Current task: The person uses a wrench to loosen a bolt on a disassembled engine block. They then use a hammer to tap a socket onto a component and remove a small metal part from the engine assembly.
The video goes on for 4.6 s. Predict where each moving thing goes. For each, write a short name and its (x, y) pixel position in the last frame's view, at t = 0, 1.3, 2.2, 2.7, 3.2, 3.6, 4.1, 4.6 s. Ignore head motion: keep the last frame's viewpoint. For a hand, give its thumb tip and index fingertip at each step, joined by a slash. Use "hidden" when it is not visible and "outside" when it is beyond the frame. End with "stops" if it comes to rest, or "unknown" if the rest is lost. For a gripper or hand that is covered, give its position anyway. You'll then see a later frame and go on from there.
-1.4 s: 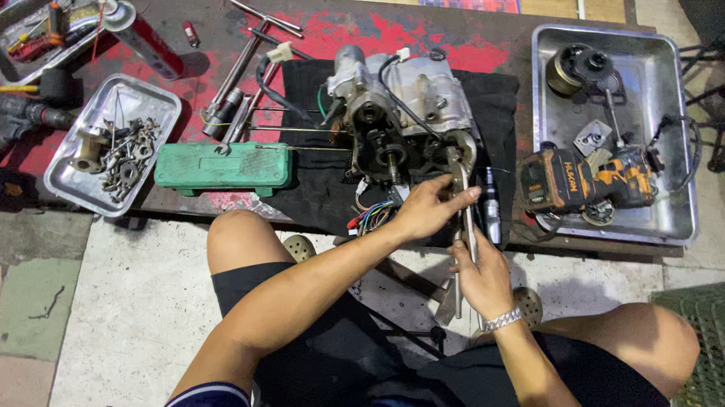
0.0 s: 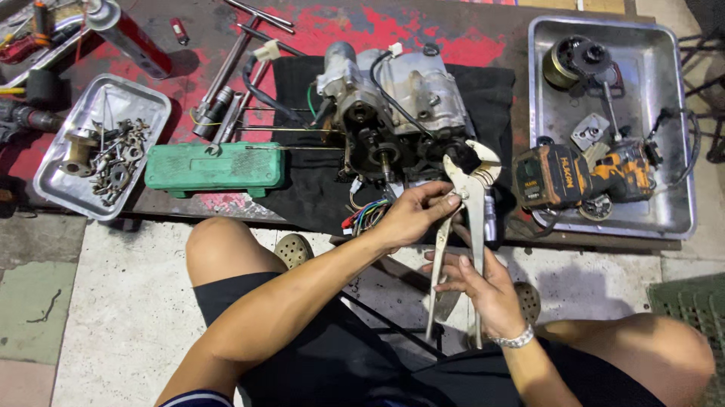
large silver slip-joint pliers: (467, 215) (467, 224) (448, 206) (446, 207) (449, 207) (449, 210) stops
left hand: (455, 200)/(464, 195) (456, 200)/(450, 215) (458, 194)/(448, 178) (453, 193)/(450, 177) (454, 198)/(452, 177) (456, 200)/(448, 175) stops
right hand: (464, 256)/(456, 227) (466, 277)/(433, 255) (444, 247)/(441, 248) (436, 252)/(425, 255) (437, 261)/(439, 258) (438, 258)/(437, 255) (435, 259)/(436, 249) (433, 261)/(436, 254)

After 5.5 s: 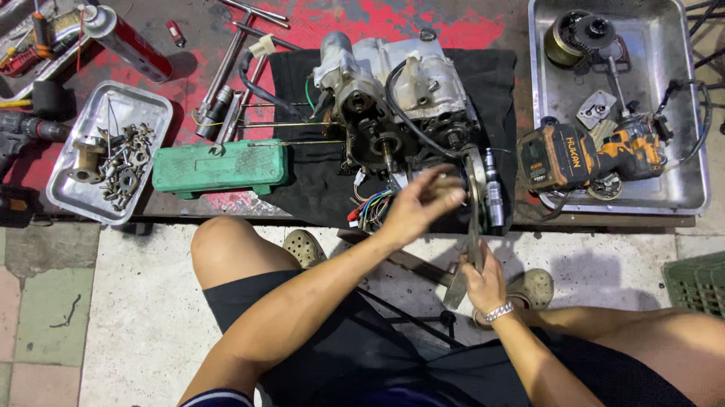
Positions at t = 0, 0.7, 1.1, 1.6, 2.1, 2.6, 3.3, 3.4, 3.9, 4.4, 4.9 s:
large silver slip-joint pliers: (473, 213) (471, 213) (479, 212) (477, 209) (475, 211) (479, 226) (479, 231) stops
round sensor with black cable and white plug: (446, 151) (427, 160) (434, 161) (440, 158) (438, 174) (427, 181) (434, 181) (437, 183) (444, 190) stops
left hand: (456, 198)/(453, 168) (440, 167)/(444, 161) (446, 173)/(447, 165) (446, 174)/(449, 164) (448, 188)/(451, 180) (433, 190)/(435, 181) (441, 190)/(444, 180) (444, 193)/(448, 183) (450, 201)/(455, 190) stops
right hand: (466, 262)/(466, 254) (481, 263)/(497, 239) (486, 267)/(510, 226) (475, 275)/(492, 237) (467, 274)/(483, 246) (461, 269)/(455, 270) (457, 252)/(450, 263) stops

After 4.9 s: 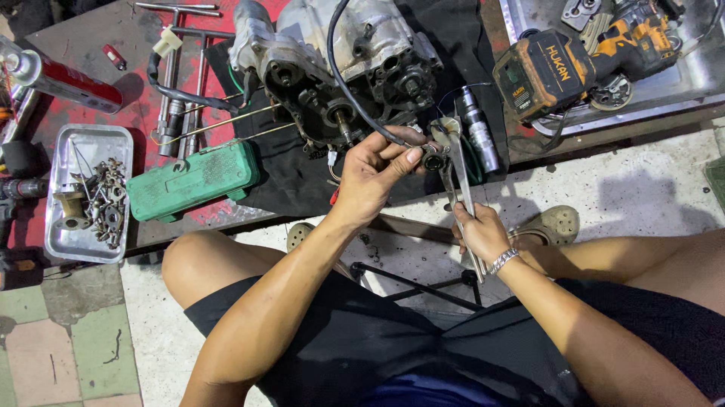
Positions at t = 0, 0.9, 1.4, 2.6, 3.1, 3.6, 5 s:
large silver slip-joint pliers: (458, 179) (468, 184) (485, 146) (285, 67) (158, 108) (151, 78) (151, 78)
round sensor with black cable and white plug: (406, 142) (427, 154) (436, 153) (213, 172) (122, 228) (139, 193) (480, 36)
left hand: (416, 154)/(421, 138) (435, 185)/(438, 170) (438, 177)/(432, 167) (230, 176)/(229, 164) (137, 218)/(135, 211) (165, 194)/(164, 182) (481, 56)/(480, 55)
right hand: (456, 206)/(450, 217) (467, 203)/(462, 218) (473, 154)/(468, 169) (320, 149)/(326, 144) (191, 143)/(177, 110) (254, 233)/(246, 226) (390, 245)/(377, 219)

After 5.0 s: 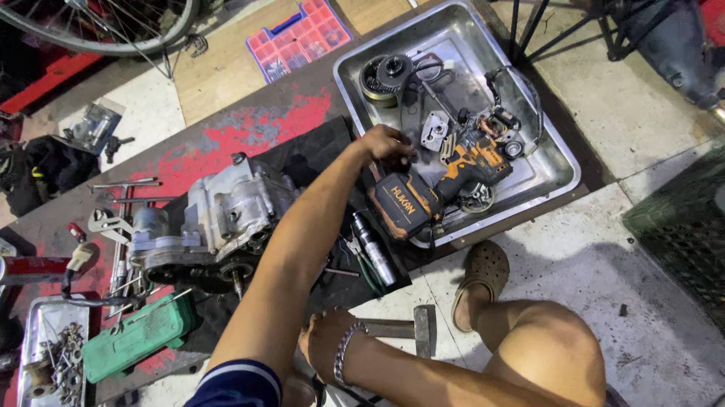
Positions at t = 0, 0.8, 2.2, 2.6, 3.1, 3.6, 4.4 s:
round sensor with black cable and white plug: (402, 133) (374, 162) (374, 162) (374, 162) (374, 162) (374, 162) hidden
silver manual impact driver: (375, 252) (375, 252) (379, 228) (375, 286) (349, 327) (344, 340) (274, 366)
hammer with dark wooden handle: (391, 329) (391, 329) (391, 329) (391, 329) (391, 329) (391, 329) (366, 322)
thin dark screwdriver bit: (341, 271) (341, 271) (341, 271) (338, 258) (268, 335) (292, 333) (212, 358)
left hand: (407, 150)/(409, 147) (304, 315)/(304, 297) (350, 286)/(346, 282) (348, 240)/(349, 250) (277, 302)/(289, 304) (300, 313)/(304, 322) (302, 369)/(310, 352)
right hand: (328, 360)/(317, 332) (320, 352)/(326, 330) (393, 237)/(401, 233) (396, 304)/(398, 296) (383, 336)/(379, 314) (380, 349)/(380, 332) (381, 306)/(375, 321)

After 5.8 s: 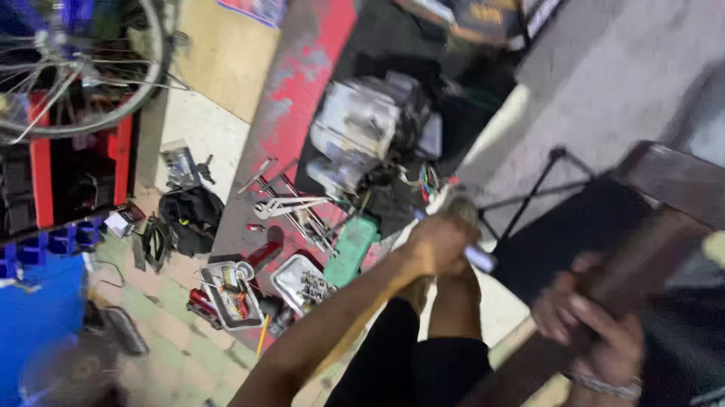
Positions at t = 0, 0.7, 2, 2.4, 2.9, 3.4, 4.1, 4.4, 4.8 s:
silver manual impact driver: (459, 243) (448, 210) (439, 197) (439, 193) (433, 192) (431, 186) (414, 186) (418, 192) (426, 197)
hammer with dark wooden handle: (617, 277) (517, 228) (510, 278) (495, 281) (476, 273) (481, 273) (545, 346) (475, 291) (483, 241)
left hand: (456, 260)/(468, 242) (454, 234)/(463, 210) (450, 216)/(454, 207) (448, 211)/(451, 203) (443, 217)/(441, 205) (446, 208)/(444, 196) (428, 202)/(431, 192) (431, 206)/(439, 194) (434, 212)/(447, 197)
right hand: (584, 303)/(574, 263) (478, 233)/(490, 220) (472, 280)/(477, 275) (455, 281)/(461, 277) (446, 275)/(450, 274) (451, 276)/(457, 271) (502, 335)/(511, 311) (444, 291)/(445, 288) (469, 222)/(461, 226)

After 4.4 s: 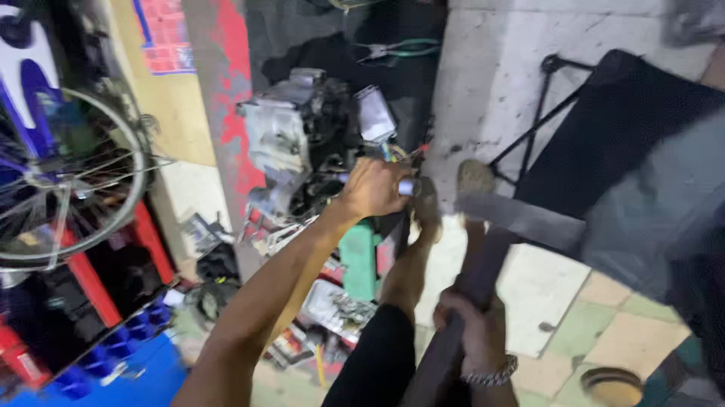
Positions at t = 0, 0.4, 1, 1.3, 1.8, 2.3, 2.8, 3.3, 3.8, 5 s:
silver manual impact driver: (383, 183) (393, 184) (390, 195) (392, 191) (394, 199) (394, 201) (393, 177) (377, 170) (376, 167) (387, 167)
hammer with dark wooden handle: (478, 283) (452, 223) (445, 206) (449, 202) (436, 217) (446, 212) (466, 246) (439, 247) (431, 234) (434, 176)
left hand: (405, 191)/(409, 174) (414, 196)/(414, 176) (413, 215)/(414, 197) (416, 216)/(418, 198) (413, 216)/(417, 203) (419, 228)/(418, 212) (416, 190)/(413, 180) (403, 186)/(402, 174) (399, 177)/(398, 162) (398, 183)/(401, 159)
right hand: (445, 290)/(447, 286) (435, 200)/(432, 207) (420, 194)/(422, 197) (421, 190)/(423, 194) (416, 192)/(418, 203) (421, 196)/(430, 194) (441, 253)/(442, 252) (420, 252)/(420, 251) (419, 212)/(419, 217) (415, 183)/(420, 171)

